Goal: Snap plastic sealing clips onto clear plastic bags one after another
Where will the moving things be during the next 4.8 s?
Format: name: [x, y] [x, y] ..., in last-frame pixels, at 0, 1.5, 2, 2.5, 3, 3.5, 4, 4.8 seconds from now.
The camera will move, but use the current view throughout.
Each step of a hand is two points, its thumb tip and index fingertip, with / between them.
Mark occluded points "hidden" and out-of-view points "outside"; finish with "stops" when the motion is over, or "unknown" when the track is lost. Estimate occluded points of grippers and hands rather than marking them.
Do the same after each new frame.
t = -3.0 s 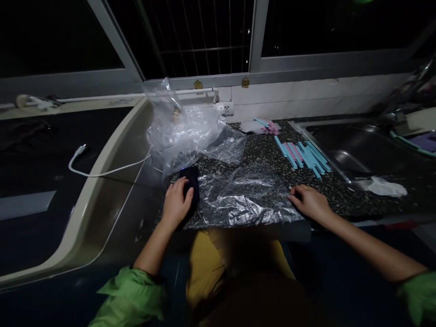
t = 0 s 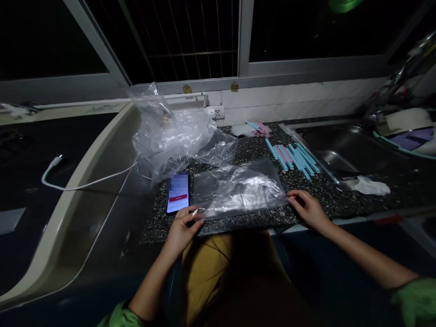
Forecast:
clear plastic bag: [238, 189] [240, 179] [240, 189] [240, 189] [238, 190] [241, 195] [248, 197] [239, 214]
left hand: [204, 219]/[204, 217] [207, 196]/[205, 205] [206, 210]/[204, 220] [213, 211]/[211, 205] [228, 228]/[227, 221] [220, 234]/[223, 233] [241, 246]/[243, 244] [210, 253]/[217, 250]
right hand: [290, 197]/[287, 195] [291, 183]/[291, 181] [289, 192]/[287, 190] [284, 190]/[283, 189] [277, 191]/[277, 193] [250, 221]/[250, 220] [248, 229]/[251, 236] [264, 231]/[263, 230]

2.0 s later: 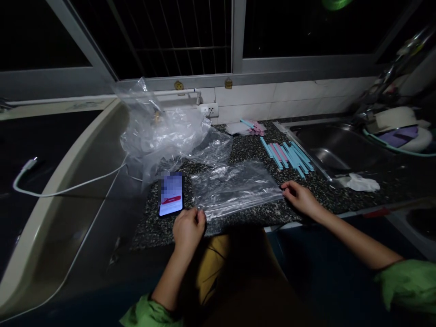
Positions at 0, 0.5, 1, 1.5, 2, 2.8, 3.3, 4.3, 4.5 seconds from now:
clear plastic bag: [235, 189] [235, 189] [233, 190] [237, 195] [244, 196] [235, 215] [242, 224] [233, 183] [236, 186]
left hand: [201, 211]/[199, 221] [208, 212]/[206, 206] [223, 229]/[223, 222] [216, 236]/[218, 234] [237, 247]/[239, 244] [205, 257]/[212, 252] [207, 238]/[215, 224] [212, 196]/[211, 202] [213, 194]/[210, 200]
right hand: [285, 190]/[282, 189] [280, 189]/[278, 187] [272, 190]/[272, 192] [245, 221]/[246, 220] [243, 230]/[247, 237] [259, 232]/[259, 230] [279, 237]/[269, 234] [265, 198]/[270, 206] [267, 199]/[270, 206]

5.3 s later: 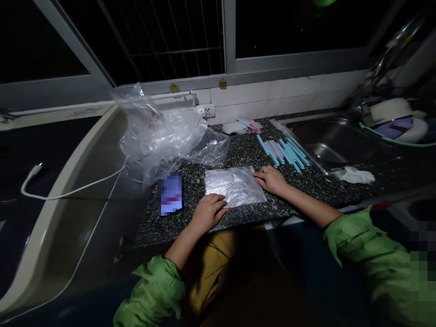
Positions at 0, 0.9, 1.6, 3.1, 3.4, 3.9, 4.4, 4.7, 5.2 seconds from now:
clear plastic bag: [234, 186] [233, 193] [234, 181] [230, 205] [225, 209] [225, 209] [225, 210] [224, 210] [220, 202]
left hand: [228, 209]/[227, 204] [219, 218]/[220, 199] [211, 183]/[213, 187] [233, 206]/[226, 196] [201, 182]/[189, 172] [217, 179]/[213, 172] [218, 186]/[215, 175] [215, 184]/[217, 177] [213, 173]/[210, 169]
right hand: [256, 178]/[253, 175] [261, 193]/[254, 193] [260, 180]/[263, 186] [232, 175]/[238, 178] [228, 179]/[231, 180] [228, 178]/[229, 180] [229, 178]/[227, 176] [230, 178]/[226, 178] [221, 173]/[225, 178]

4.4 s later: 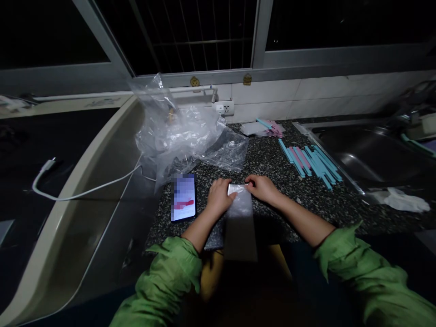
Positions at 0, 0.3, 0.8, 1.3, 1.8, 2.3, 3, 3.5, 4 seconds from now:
clear plastic bag: [240, 221] [239, 221] [237, 213] [242, 210] [242, 216] [235, 221] [233, 219] [235, 216] [237, 204]
left hand: [234, 193]/[231, 180] [231, 191]/[233, 183] [232, 181]/[228, 175] [231, 178]/[228, 180] [237, 181]/[236, 182] [237, 181]/[237, 185] [242, 186]/[240, 191] [245, 186]/[240, 195] [240, 181]/[237, 192]
right hand: [247, 186]/[244, 183] [248, 186]/[243, 185] [241, 181]/[243, 186] [243, 180]/[243, 180] [243, 178]/[244, 182] [242, 182]/[243, 185] [242, 181]/[243, 184] [241, 179]/[243, 182] [237, 166]/[240, 170]

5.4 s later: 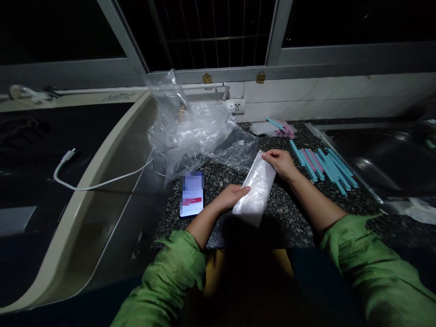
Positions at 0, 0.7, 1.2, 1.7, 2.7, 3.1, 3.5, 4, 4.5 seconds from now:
clear plastic bag: [255, 189] [259, 184] [260, 184] [257, 189] [248, 204] [246, 211] [238, 194] [238, 191] [239, 188]
left hand: [254, 187]/[249, 199] [253, 189]/[248, 202] [255, 191]/[247, 203] [255, 191]/[248, 201] [252, 186]/[247, 194] [252, 187]/[248, 193] [236, 173]/[234, 181] [233, 172]/[233, 178] [230, 172]/[231, 177]
right hand: [261, 156]/[263, 159] [268, 152]/[269, 155] [267, 152]/[269, 156] [264, 154]/[266, 158] [250, 168]/[252, 170] [245, 173]/[248, 175] [245, 170]/[247, 175] [244, 173]/[247, 179] [242, 177]/[248, 183]

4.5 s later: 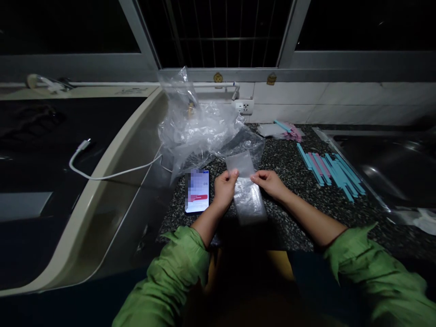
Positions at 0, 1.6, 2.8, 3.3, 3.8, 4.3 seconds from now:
clear plastic bag: [246, 188] [237, 180] [233, 190] [241, 198] stops
light blue sealing clip: [304, 156] [304, 156] [304, 156] [303, 155] [292, 152] [273, 157]
left hand: [238, 171]/[238, 177] [227, 166]/[229, 171] [224, 172]/[225, 177] [242, 177]/[239, 181] [247, 181]/[245, 180] [246, 178]/[244, 180]
right hand: [250, 177]/[255, 183] [255, 205]/[263, 212] [302, 164]/[308, 162] [302, 164]/[310, 163] [295, 163]/[301, 164] [278, 168]/[282, 170]

